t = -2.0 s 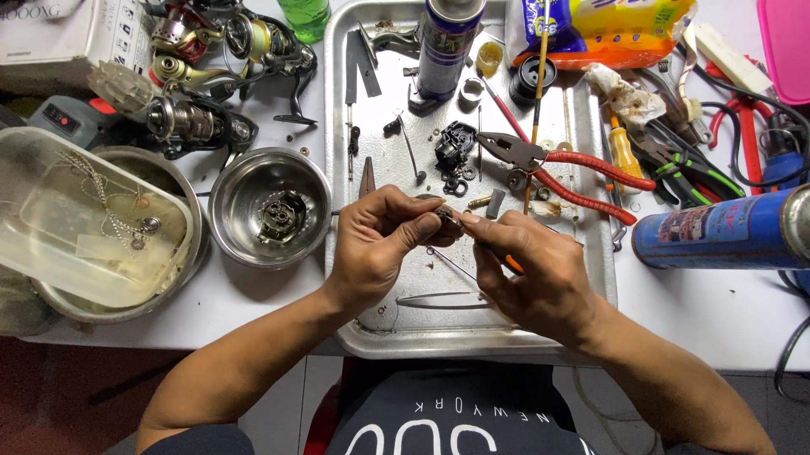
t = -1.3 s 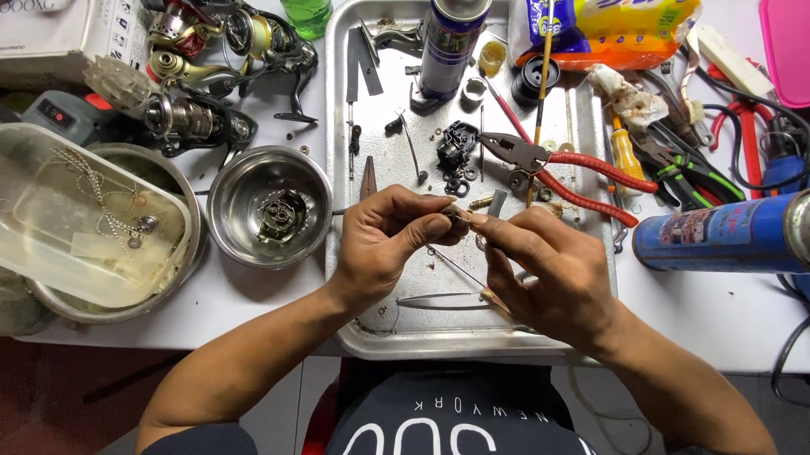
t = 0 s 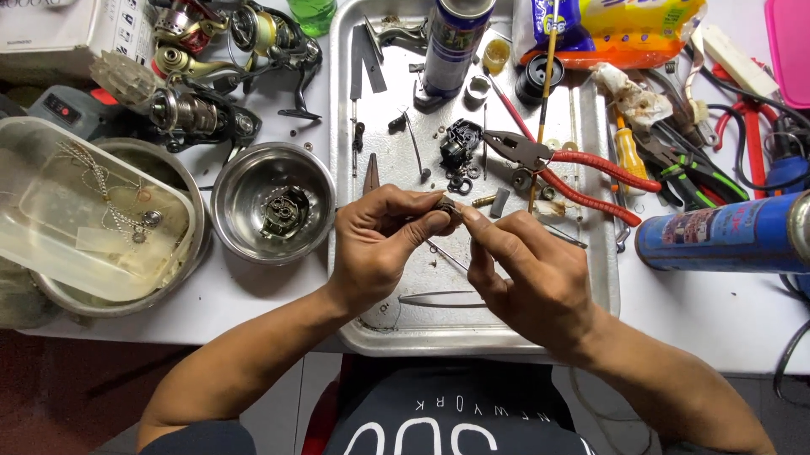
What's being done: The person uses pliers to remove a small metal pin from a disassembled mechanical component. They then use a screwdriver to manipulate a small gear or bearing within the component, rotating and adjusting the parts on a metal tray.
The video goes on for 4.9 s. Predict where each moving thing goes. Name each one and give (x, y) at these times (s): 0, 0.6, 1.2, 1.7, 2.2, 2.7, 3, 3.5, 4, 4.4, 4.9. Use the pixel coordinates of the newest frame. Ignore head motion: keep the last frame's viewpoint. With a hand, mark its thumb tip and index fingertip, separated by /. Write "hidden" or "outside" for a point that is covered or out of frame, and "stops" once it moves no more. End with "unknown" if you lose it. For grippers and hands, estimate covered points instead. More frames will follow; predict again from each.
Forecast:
small round metal bearing assembly: (449, 209) (450, 212) (453, 206) (451, 212) (458, 221) (455, 215) (464, 229) (475, 237) (468, 256) (460, 245) (456, 235)
orange and black precision screwdriver: hidden hidden (513, 257) (515, 256) (517, 255) (543, 241) (546, 245) (542, 265) (538, 264) (531, 285) (525, 281)
left hand: (444, 224)/(438, 203) (446, 220)/(441, 207) (453, 217)/(449, 205) (448, 222)/(443, 208) (453, 227)/(451, 209) (452, 229)/(455, 200) (456, 238)/(468, 214) (461, 244)/(482, 225) (462, 273)/(473, 245) (459, 260)/(465, 236) (462, 256)/(455, 223)
right hand: (480, 235)/(467, 211) (483, 236)/(463, 217) (484, 233)/(463, 211) (488, 235)/(465, 217) (481, 238)/(462, 222) (503, 232)/(491, 209) (498, 249)/(484, 230) (507, 255)/(488, 238) (512, 278)/(491, 243) (489, 282)/(474, 241) (487, 268)/(472, 233)

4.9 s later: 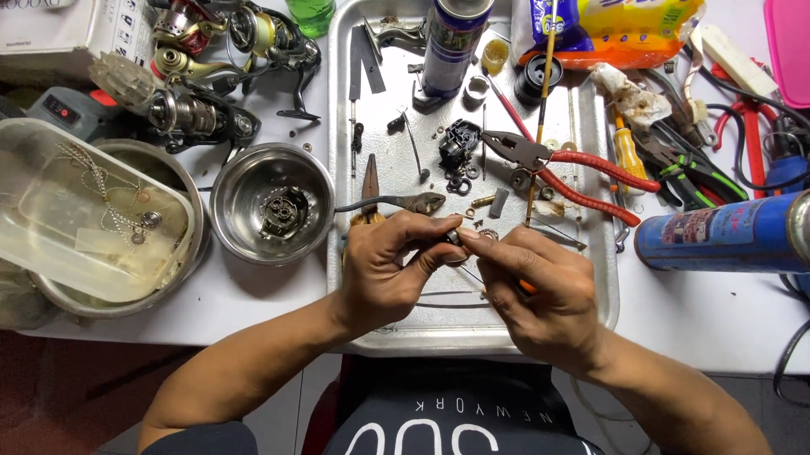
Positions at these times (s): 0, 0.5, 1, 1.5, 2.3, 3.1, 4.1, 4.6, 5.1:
small round metal bearing assembly: (453, 236) (452, 234) (449, 250) (452, 261) (456, 279) (457, 283) (454, 279) stops
orange and black precision screwdriver: (523, 282) (515, 285) hidden hidden (505, 299) (510, 303) (501, 305) (501, 301) (498, 291)
left hand: (460, 258)/(453, 224) (456, 254)/(449, 223) (463, 268)/(459, 259) (460, 279)/(470, 268) (469, 298)/(457, 275) (466, 301)/(457, 283) (464, 295)/(457, 278) stops
right hand: (484, 269)/(469, 234) (478, 266)/(465, 235) (485, 275)/(466, 247) (499, 286)/(464, 262) (485, 304)/(475, 285) (490, 306)/(477, 287) (478, 301)/(474, 280) (477, 303)/(473, 282) (479, 292)/(479, 283)

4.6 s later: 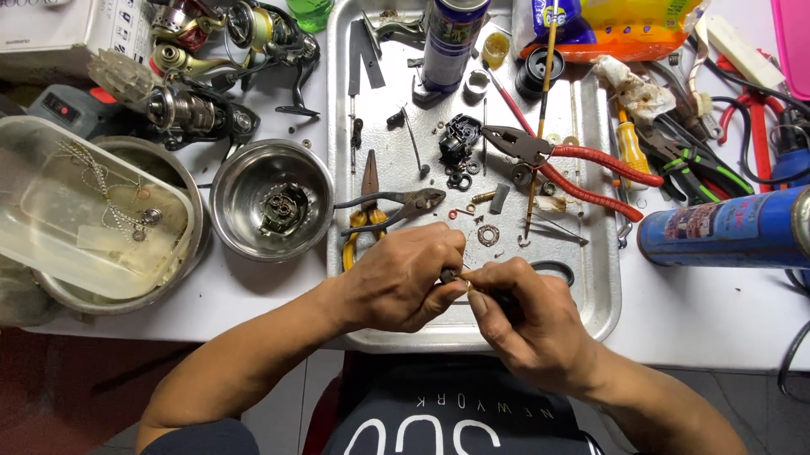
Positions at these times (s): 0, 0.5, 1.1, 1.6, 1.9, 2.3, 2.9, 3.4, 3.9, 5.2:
small round metal bearing assembly: (449, 274) (451, 270) (449, 249) (451, 251) (446, 252) (446, 266) (461, 274) stops
orange and black precision screwdriver: (500, 298) (497, 288) (512, 259) (512, 240) (516, 233) (516, 235) (525, 235) (536, 233) (529, 236) (542, 240)
left hand: (460, 293)/(454, 273) (459, 289)/(456, 272) (449, 251)/(463, 267) (451, 265)/(465, 271) (437, 255)/(460, 278) (437, 271)/(448, 291) (461, 289)/(486, 272) (465, 291)/(485, 267) (463, 291)/(483, 264) (462, 299)/(450, 279)
right hand: (476, 300)/(472, 278) (478, 289)/(478, 279) (476, 261)/(472, 235) (482, 248)/(475, 237) (487, 243)/(485, 241) (488, 247)/(486, 242) (495, 247)/(494, 242) (496, 250)/(501, 243) (496, 254)/(491, 242) (521, 252)/(550, 246)

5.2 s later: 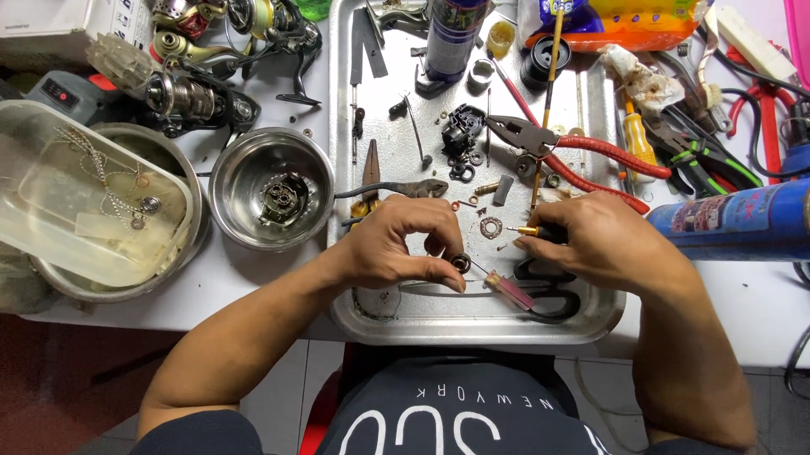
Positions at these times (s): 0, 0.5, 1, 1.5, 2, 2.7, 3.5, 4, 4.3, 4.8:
small round metal bearing assembly: (461, 263) (468, 257) (474, 248) (474, 231) (481, 234) (480, 239) (469, 221) (471, 227) (465, 214) (465, 214)
orange and black precision screwdriver: (545, 233) (550, 228) (516, 245) (509, 241) (522, 231) (520, 231) (510, 244) (513, 248) (507, 239) (512, 239)
left hand: (463, 289)/(451, 269) (474, 281)/(459, 262) (478, 260)/(469, 252) (467, 236)/(468, 234) (474, 237)/(480, 240) (473, 242)/(477, 245) (474, 229)/(467, 227) (468, 238)/(463, 228) (462, 219)/(462, 220) (465, 217)/(465, 222)
right hand: (524, 244)/(553, 238) (515, 245)/(516, 231) (484, 253)/(479, 241) (486, 245)/(488, 229) (496, 241)/(495, 237) (488, 243)/(486, 236) (502, 237)/(470, 204) (490, 238)/(455, 206) (488, 231)/(459, 197) (502, 235)/(473, 204)

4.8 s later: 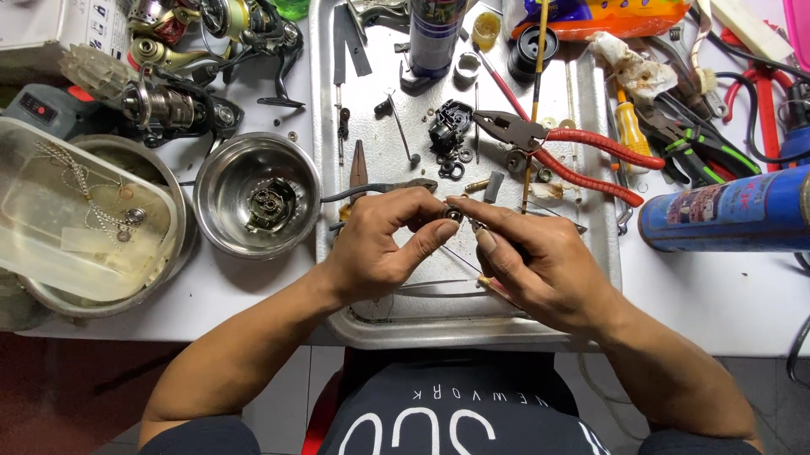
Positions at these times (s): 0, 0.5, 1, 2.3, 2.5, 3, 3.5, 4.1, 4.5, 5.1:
small round metal bearing assembly: (453, 216) (463, 246) (467, 267) (467, 282) (467, 281) (467, 279) (467, 275) (467, 277) stops
orange and black precision screwdriver: (501, 240) (515, 251) (509, 254) stops
left hand: (452, 220)/(453, 224) (463, 253)/(458, 258) (473, 283)/(442, 267) (478, 291)/(466, 266) stops
right hand: (491, 236)/(461, 206) (475, 252)/(463, 224) (485, 269)/(471, 260) (487, 283)/(474, 286) (486, 285)/(474, 289) (487, 279)/(471, 284) (490, 279)/(470, 281) (489, 278)/(469, 281) (491, 281)/(472, 282) (490, 284)/(477, 284)

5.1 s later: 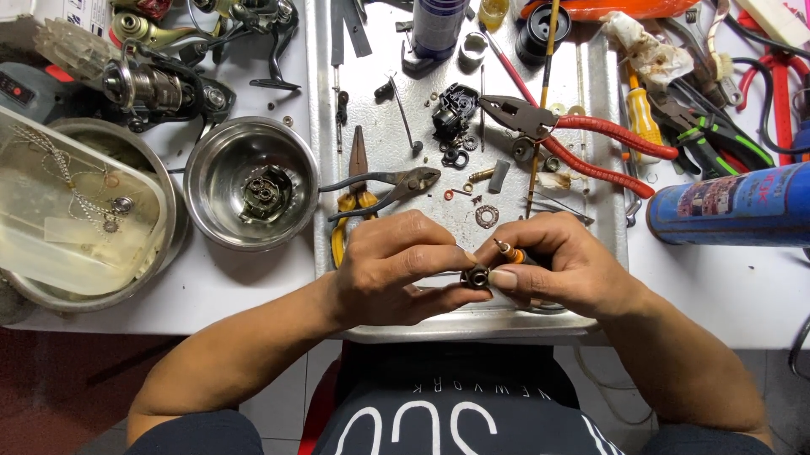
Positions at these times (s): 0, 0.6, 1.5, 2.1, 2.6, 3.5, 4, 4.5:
small round metal bearing assembly: (477, 277) (471, 272) (469, 273) (470, 258) (471, 249) (479, 242) (469, 221) (452, 219)
orange and black precision screwdriver: (515, 255) (516, 225) (512, 232) (526, 254) (525, 229) (519, 236) (524, 212) (528, 204)
left hand: (485, 284)/(473, 263) (477, 275)/(470, 260) (481, 279)/(468, 258) (486, 277)/(469, 256) (474, 255)/(478, 233) (479, 247)/(490, 221) (465, 224)/(472, 209) (456, 226)/(451, 210)
right hand: (497, 279)/(482, 279) (498, 233)/(468, 228) (494, 235)/(470, 225) (482, 258)/(478, 239) (507, 241)/(489, 227) (497, 242)/(493, 241) (506, 215)/(499, 197) (517, 215)/(514, 184)

